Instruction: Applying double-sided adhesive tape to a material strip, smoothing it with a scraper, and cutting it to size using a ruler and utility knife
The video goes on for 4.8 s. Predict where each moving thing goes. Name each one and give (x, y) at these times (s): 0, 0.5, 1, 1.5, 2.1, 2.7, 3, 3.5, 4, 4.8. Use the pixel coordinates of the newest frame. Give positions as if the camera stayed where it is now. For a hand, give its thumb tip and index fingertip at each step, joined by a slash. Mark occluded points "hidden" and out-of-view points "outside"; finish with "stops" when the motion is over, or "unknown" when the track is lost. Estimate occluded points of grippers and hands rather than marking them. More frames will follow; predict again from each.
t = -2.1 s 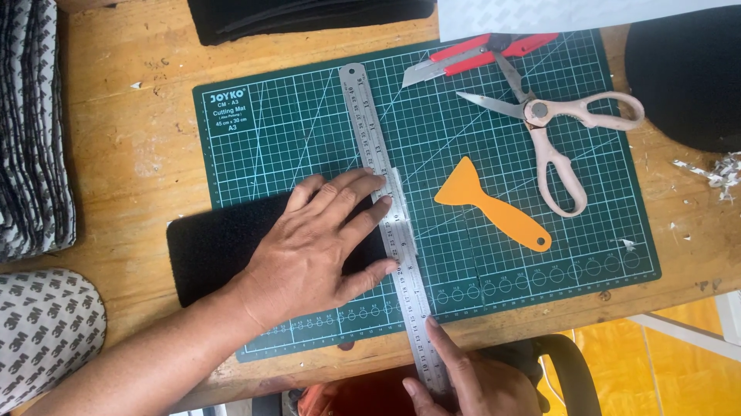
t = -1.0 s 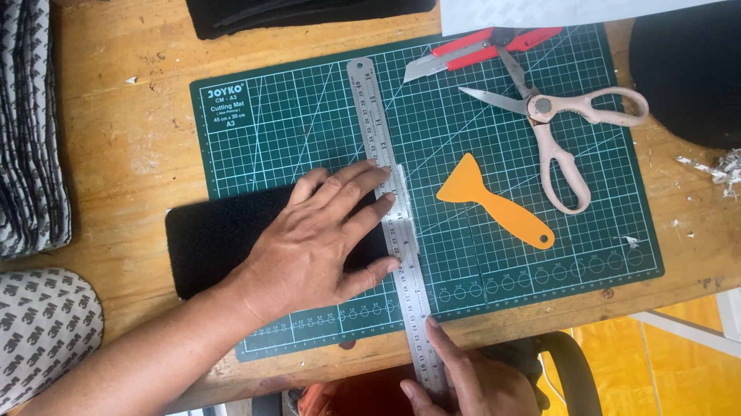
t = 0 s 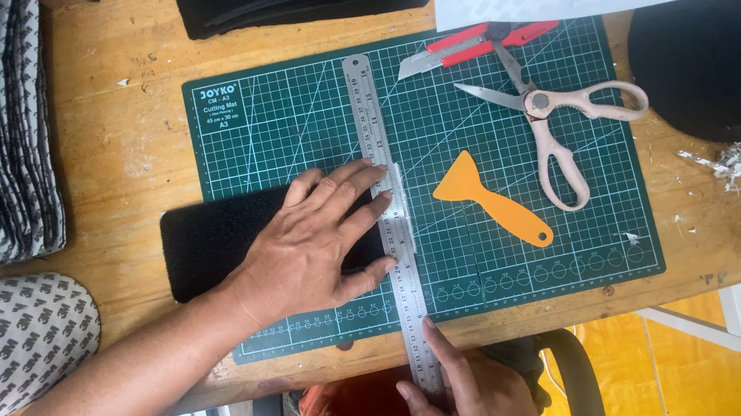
red utility knife: (478, 43) (478, 43) (478, 43) (478, 43) (478, 43) (463, 50) (463, 47) (439, 44) (447, 48) (439, 59)
left hand: (391, 267)/(388, 200) (392, 267)/(387, 200) (398, 267)/(385, 198) (398, 268)/(385, 197) (404, 274)/(390, 194) stops
right hand: (401, 382)/(430, 324) (401, 382)/(431, 325) (402, 380)/(431, 325) (402, 383)/(431, 324) (429, 377)/(445, 315) (459, 70)/(453, 37) (459, 70)/(447, 36) (424, 64)/(410, 29) (441, 56)/(411, 25) (447, 80)/(419, 41)

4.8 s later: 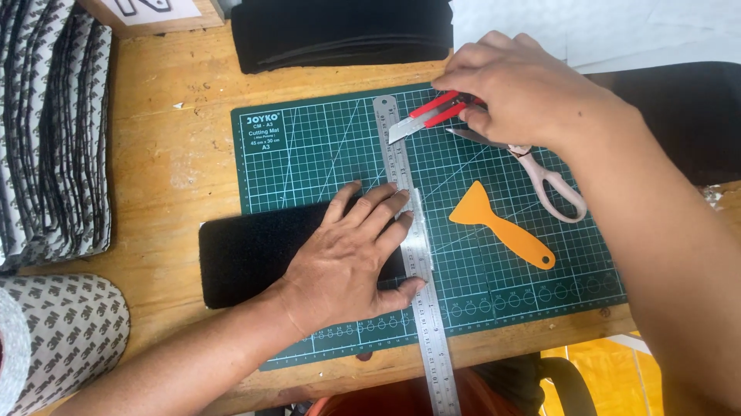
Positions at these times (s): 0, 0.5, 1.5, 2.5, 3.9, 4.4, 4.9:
red utility knife: (459, 102) (451, 99) (449, 100) (441, 83) (435, 233) (429, 236) (429, 242)
pale pink scissors: (523, 150) (523, 150) (592, 138) (602, 143) stops
right hand: (463, 119)/(439, 86) (469, 110)/(494, 89) (584, 147)/(602, 120) (446, 110)/(438, 47) (430, 271)/(440, 209) (426, 280)/(433, 211) (428, 290)/(433, 219)

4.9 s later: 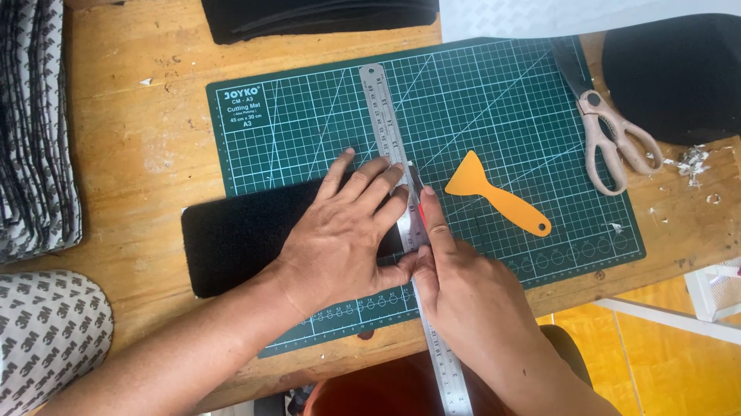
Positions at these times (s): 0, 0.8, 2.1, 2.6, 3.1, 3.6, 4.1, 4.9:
steel ruler: (415, 242) (415, 245) (404, 253) (402, 248) (400, 241) stops
red utility knife: (424, 216) (439, 260) (488, 196) (502, 186) stops
thin white tape offcut: hidden (421, 206) (421, 206) (431, 226) (588, 206) (729, 149) (675, 171) (675, 185)
left hand: (421, 262)/(405, 196) (422, 262)/(405, 193) (406, 261)/(396, 197) (405, 259)/(395, 190) (408, 256)/(397, 195) stops
right hand: (426, 265)/(427, 193) (433, 324)/(441, 247) (477, 219)/(505, 170) (417, 192)/(421, 180) (604, 176)/(609, 167) outside/(740, 165) (654, 182)/(692, 176) (688, 194)/(699, 172)

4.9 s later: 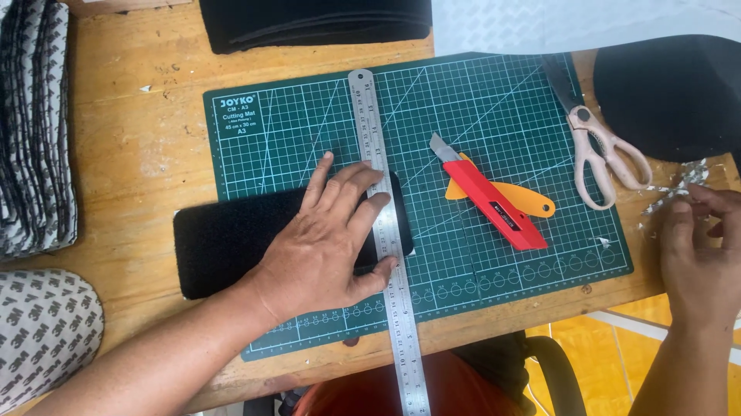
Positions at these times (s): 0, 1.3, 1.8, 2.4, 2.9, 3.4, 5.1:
steel ruler: (388, 244) (430, 216) (434, 216) (458, 193) (449, 185) (460, 183) hidden
black material strip: (292, 236) (295, 230) (297, 260) (302, 250) (314, 208) (335, 197) (337, 197)
left hand: (398, 264)/(388, 199) (367, 219)/(342, 181) (368, 241)/(342, 205) (378, 257)/(376, 208) (340, 249)/(401, 228) (358, 242)/(359, 184) (389, 414)/(410, 395)
right hand: (680, 208)/(690, 186) (497, 334)/(504, 280) (524, 301)/(533, 261) (539, 288)/(544, 253) (519, 274)/(543, 250) (521, 279)/(546, 245) unknown

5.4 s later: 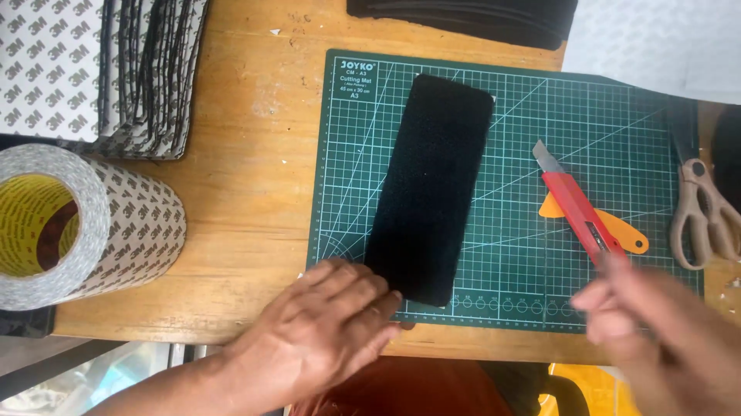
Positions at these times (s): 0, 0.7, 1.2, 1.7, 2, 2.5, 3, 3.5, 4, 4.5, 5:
steel ruler: (603, 259) (537, 315) (538, 312) (537, 310) (535, 308) (541, 311) stops
left hand: (399, 334)/(398, 298) (363, 319)/(358, 289) (362, 316)/(355, 292) (362, 316)/(355, 293) (365, 313)/(354, 302) (372, 316)/(363, 295) (374, 316)/(367, 293) stops
right hand: (615, 324)/(594, 252) (476, 331)/(454, 282) (470, 327)/(448, 282) (472, 325)/(446, 277) (472, 325)/(445, 277) (462, 315)/(475, 280) (465, 309)/(474, 280) (462, 312)/(475, 286) stops

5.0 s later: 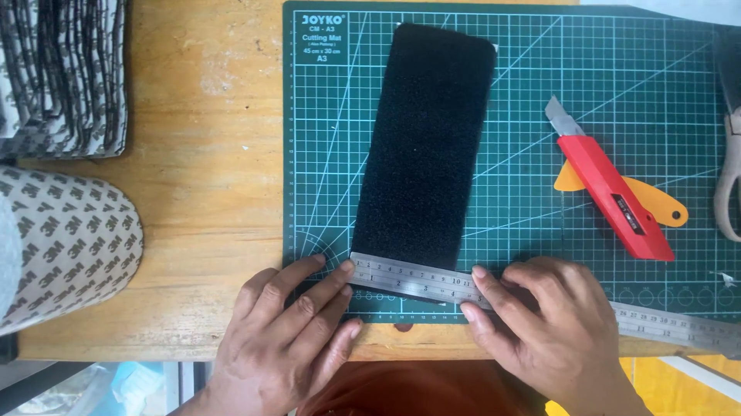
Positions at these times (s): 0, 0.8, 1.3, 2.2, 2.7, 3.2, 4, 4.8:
steel ruler: (558, 304) (549, 304) (557, 309) (681, 282) (572, 277) (550, 236) (550, 231) (552, 224)
black material strip: (424, 161) (424, 161) (424, 161) (406, 193) (393, 302) stops
left hand: (363, 321)/(351, 293) (351, 329)/(340, 296) (360, 331)/(344, 285) (420, 273)/(402, 186) (399, 349)/(367, 274) (384, 354)/(367, 279) (386, 348)/(372, 275) (395, 343)/(375, 270)
right hand: (465, 307)/(477, 277) (469, 303)/(479, 275) (464, 313)/(486, 279) (594, 264)/(606, 202) (495, 285)/(484, 236) (480, 252)/(461, 213) (484, 253)/(460, 214) (477, 247)/(457, 206)

